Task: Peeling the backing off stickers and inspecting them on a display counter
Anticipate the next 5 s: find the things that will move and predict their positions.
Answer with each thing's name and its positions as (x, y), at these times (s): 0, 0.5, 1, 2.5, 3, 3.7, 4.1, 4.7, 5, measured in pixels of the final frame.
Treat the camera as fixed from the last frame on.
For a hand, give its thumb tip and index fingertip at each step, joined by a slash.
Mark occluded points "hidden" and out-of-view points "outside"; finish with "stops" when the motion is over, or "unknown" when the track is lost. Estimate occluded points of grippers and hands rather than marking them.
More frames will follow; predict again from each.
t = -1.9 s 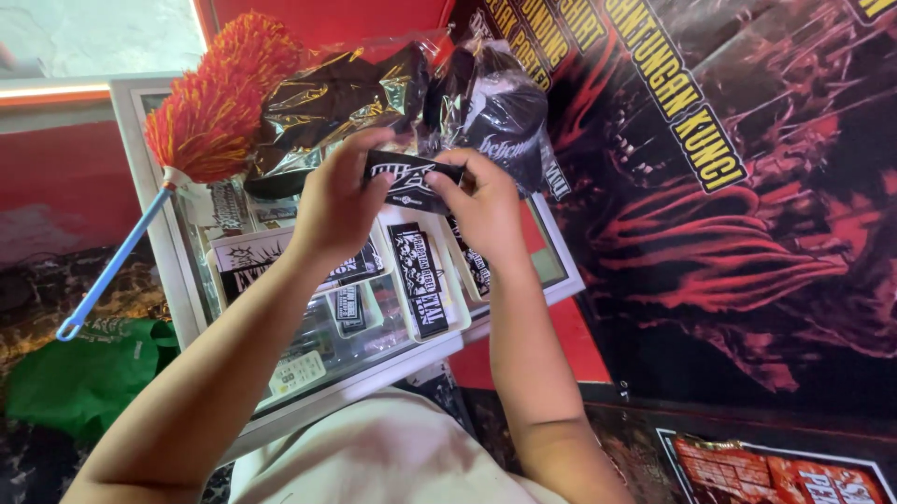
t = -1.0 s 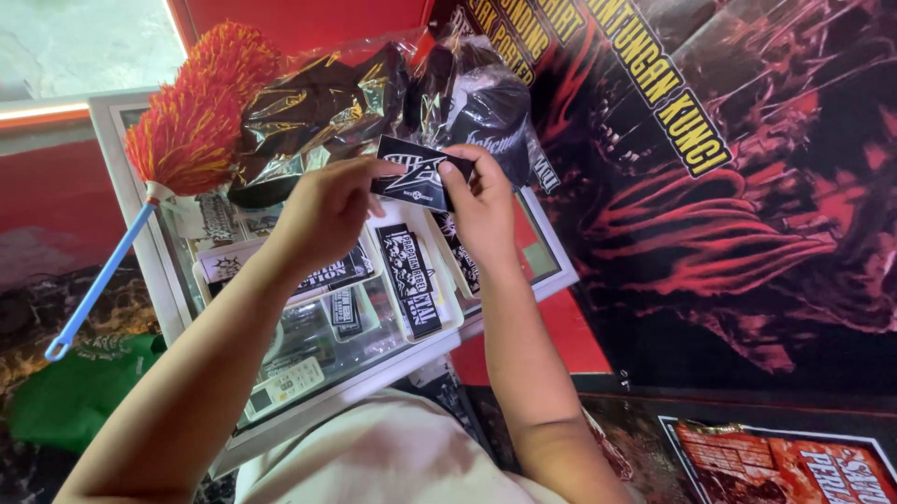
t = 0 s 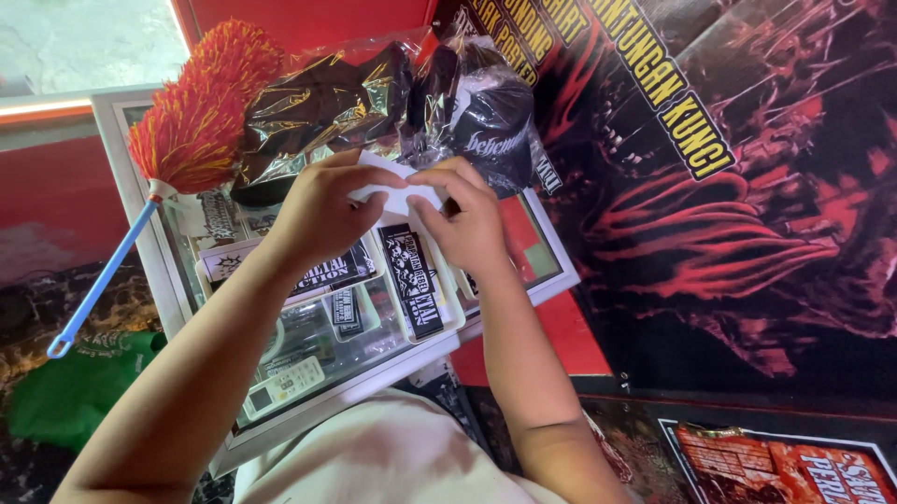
black sticker with white lightning logo: (397, 185) (417, 166) (402, 190) (405, 194) (393, 184) (290, 266) (273, 282) (258, 279) (258, 279)
left hand: (386, 189)/(402, 181) (364, 169)/(377, 150) (381, 188)/(387, 167) (355, 183)/(379, 181) (364, 188)/(364, 144) (296, 155)/(311, 156) (297, 167)/(314, 158) (381, 222)/(385, 225) (417, 268)/(405, 243)
right hand: (409, 196)/(409, 179) (448, 181)/(435, 159) (420, 190)/(427, 182) (453, 176)/(432, 190) (436, 184)/(448, 152) (326, 249)/(319, 238) (301, 266)/(305, 251) (408, 253)/(413, 258) (441, 243)/(441, 243)

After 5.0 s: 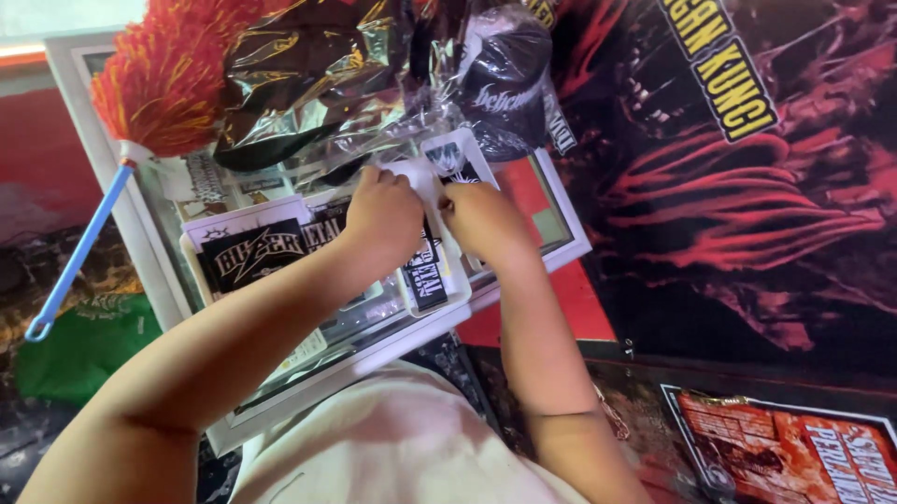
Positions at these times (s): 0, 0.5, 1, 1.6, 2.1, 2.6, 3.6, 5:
Prapatan Rebel skull sticker: (425, 252) (431, 235) (433, 209) (404, 193) (444, 147) (444, 128) (436, 153) (404, 184)
left hand: (420, 239)/(406, 212) (408, 205)/(412, 188) (398, 191)/(408, 157) (364, 180)/(372, 136) (388, 178)/(368, 110) (386, 163)/(368, 101) (416, 136)/(406, 91) (401, 151)/(417, 130)
right hand: (446, 213)/(446, 212) (432, 228)/(435, 206) (436, 189)/(436, 165) (428, 175)/(440, 131) (447, 167)/(454, 127) (444, 160)/(457, 118) (476, 138)/(488, 106) (451, 162)/(450, 139)

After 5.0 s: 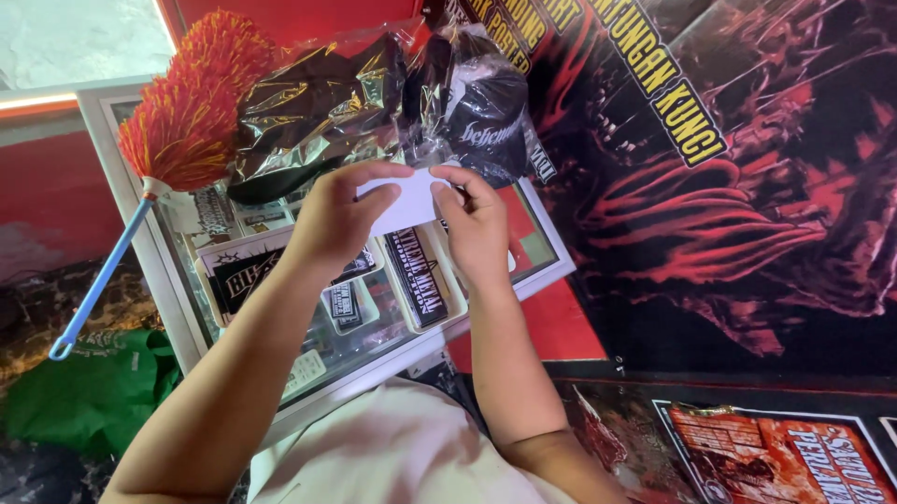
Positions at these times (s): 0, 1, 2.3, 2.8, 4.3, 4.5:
Prapatan Rebel skull sticker: (401, 202) (396, 192) (408, 185) (404, 176) (420, 187) (422, 194)
left hand: (396, 181)/(410, 163) (380, 209)/(395, 167) (389, 188)/(384, 144) (406, 195)/(394, 141) (397, 187)/(390, 159) (405, 202)/(400, 163)
right hand: (440, 190)/(439, 170) (398, 226)/(402, 185) (416, 210)/(416, 150) (420, 199)/(408, 139) (444, 199)/(439, 187) (441, 189)/(434, 165)

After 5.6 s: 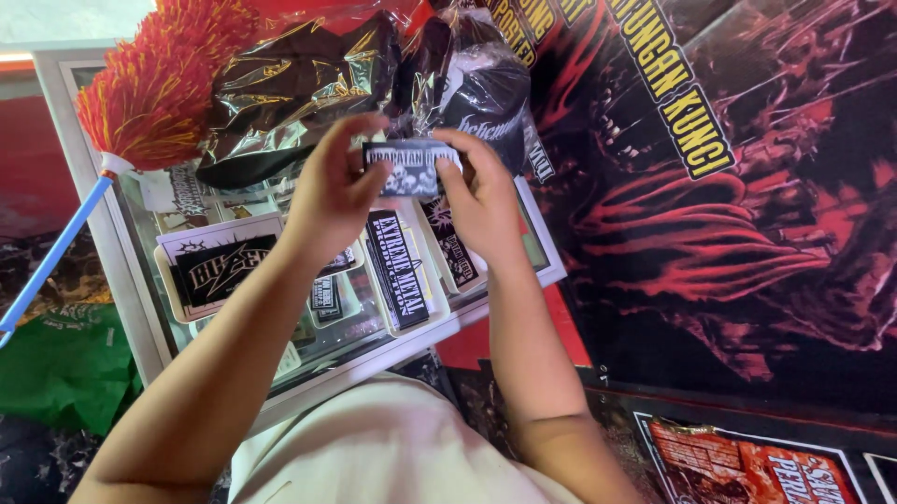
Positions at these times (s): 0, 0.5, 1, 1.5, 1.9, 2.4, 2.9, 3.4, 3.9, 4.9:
Prapatan Rebel skull sticker: (411, 168) (405, 128) (404, 125) (386, 120) (396, 128) (408, 142) (406, 138) (394, 143) (381, 138) (402, 143)
left hand: (387, 163)/(387, 124) (383, 136)/(375, 69) (386, 128)/(385, 85) (375, 129)/(366, 86) (371, 127)/(361, 76) (375, 140)/(388, 109) (382, 140)/(385, 116) (374, 159)/(394, 142) (363, 147)/(357, 99) (374, 145)/(378, 108)
right hand: (442, 165)/(433, 134) (410, 159)/(414, 97) (417, 145)/(413, 102) (406, 127)/(407, 90) (409, 137)/(416, 98) (403, 172)/(409, 105) (418, 144)/(417, 113) (408, 138)/(402, 120) (414, 145)/(402, 138) (427, 146)/(424, 105)

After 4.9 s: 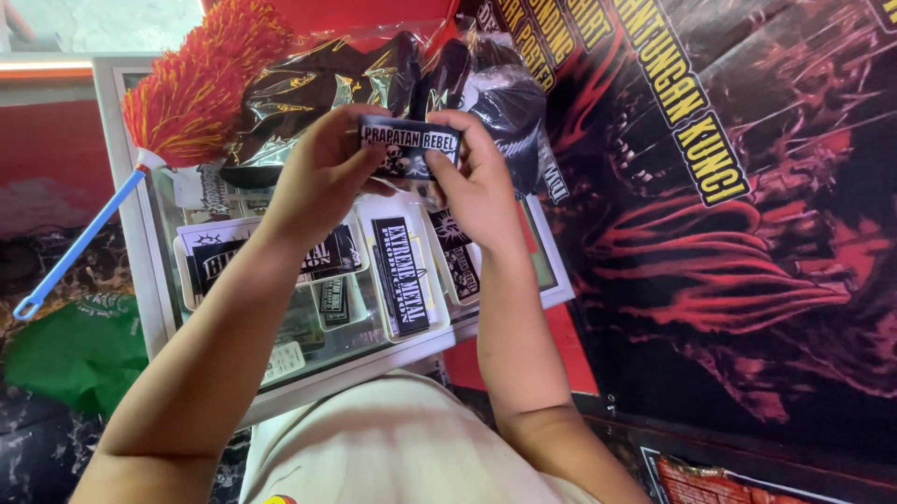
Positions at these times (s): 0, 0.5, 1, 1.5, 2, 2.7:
Prapatan Rebel skull sticker: (409, 148) (396, 161) (409, 156) (397, 161) (408, 150) (410, 143)
left hand: (382, 148)/(389, 114) (385, 168)/(394, 114) (393, 172)/(399, 129) (388, 159)/(404, 127) (378, 150)/(384, 101) (368, 136)/(382, 108)
right hand: (434, 152)/(432, 113) (394, 192)/(399, 126) (432, 167)/(430, 134) (396, 185)/(409, 121) (440, 156)/(434, 116) (456, 140)/(456, 119)

